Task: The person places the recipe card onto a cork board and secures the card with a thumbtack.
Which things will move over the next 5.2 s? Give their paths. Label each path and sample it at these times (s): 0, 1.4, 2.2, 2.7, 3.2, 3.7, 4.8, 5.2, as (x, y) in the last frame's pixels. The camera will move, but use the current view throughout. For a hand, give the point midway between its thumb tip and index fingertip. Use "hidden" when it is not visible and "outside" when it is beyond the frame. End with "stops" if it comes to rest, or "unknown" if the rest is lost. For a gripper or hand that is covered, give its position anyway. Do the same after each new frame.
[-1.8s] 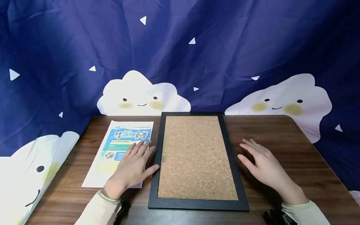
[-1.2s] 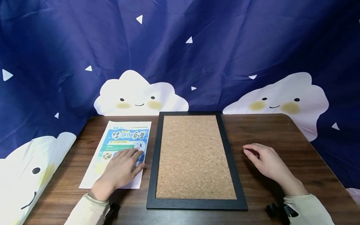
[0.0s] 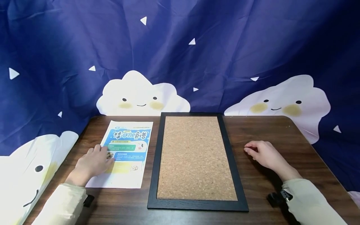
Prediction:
colorful printed recipe card: (120, 152) (121, 153) (125, 154) (122, 152) (123, 148) (142, 149) (178, 150) (185, 150)
red thumbtack: (245, 149) (244, 151) (244, 148) (243, 149) (244, 148) (242, 147) (232, 142) (230, 142)
left hand: (114, 154) (108, 152) (105, 154) (102, 151) (103, 149) (121, 150) (157, 150) (162, 150)
right hand: (249, 150) (249, 153) (249, 149) (248, 151) (249, 150) (246, 148) (237, 143) (235, 143)

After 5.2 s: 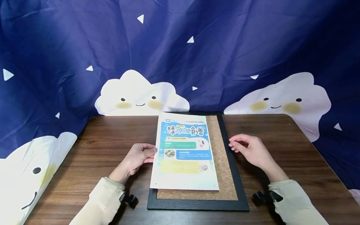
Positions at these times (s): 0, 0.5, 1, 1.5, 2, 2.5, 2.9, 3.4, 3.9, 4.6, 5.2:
colorful printed recipe card: (184, 149) (188, 150) (192, 150) stops
red thumbtack: (229, 141) (228, 143) (226, 142) (223, 141) (217, 140) (211, 138) (206, 136) (199, 133) (190, 129) (180, 123) (174, 123)
left hand: (162, 150) (166, 149) (170, 147) (169, 147) (168, 142) (174, 148) stops
right hand: (235, 142) (234, 143) (231, 142) (228, 142) (221, 141) (216, 140) (211, 138) (203, 134) (195, 131) (184, 124) (178, 123)

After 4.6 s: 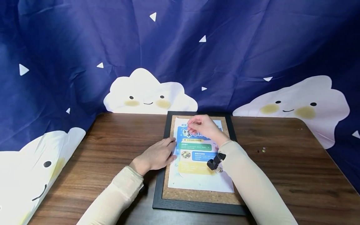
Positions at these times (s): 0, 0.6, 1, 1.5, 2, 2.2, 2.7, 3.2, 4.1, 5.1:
red thumbtack: (188, 124) (181, 123) (177, 121) (176, 121) hidden hidden hidden (177, 122) stops
right hand: (192, 124) (186, 123) (182, 122) (181, 121) (182, 121) (182, 121) (183, 124) (185, 125) (196, 136) (218, 145)

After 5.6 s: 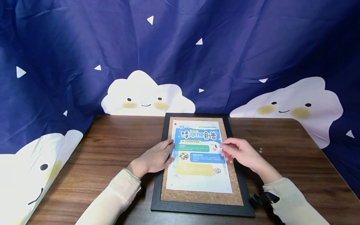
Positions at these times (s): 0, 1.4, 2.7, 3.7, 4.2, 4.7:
blue thumbtack: hidden hidden (255, 151) (247, 146) (240, 142) (233, 135)
right hand: (225, 147) (252, 147) (259, 152) (251, 147) (244, 141) (237, 135)

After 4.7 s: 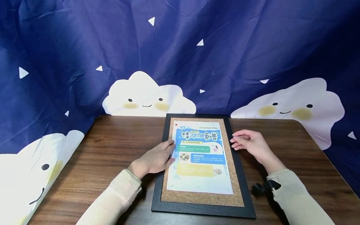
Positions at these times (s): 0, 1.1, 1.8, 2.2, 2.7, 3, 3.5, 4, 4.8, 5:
blue thumbtack: (233, 136) (222, 126) (217, 124) stops
right hand: (238, 136) (226, 127) (220, 125) (219, 124) (219, 125) (219, 125) (220, 125) (219, 126) (221, 125) (223, 124)

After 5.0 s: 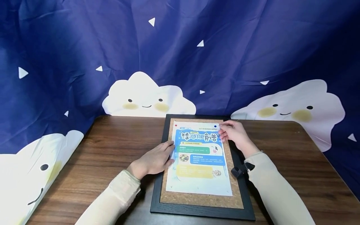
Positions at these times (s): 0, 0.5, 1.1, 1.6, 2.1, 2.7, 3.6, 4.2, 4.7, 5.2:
right hand: (223, 125) (230, 130) (237, 136) (245, 140) (254, 142) (264, 145) (266, 154) (266, 153) (266, 154) (262, 154)

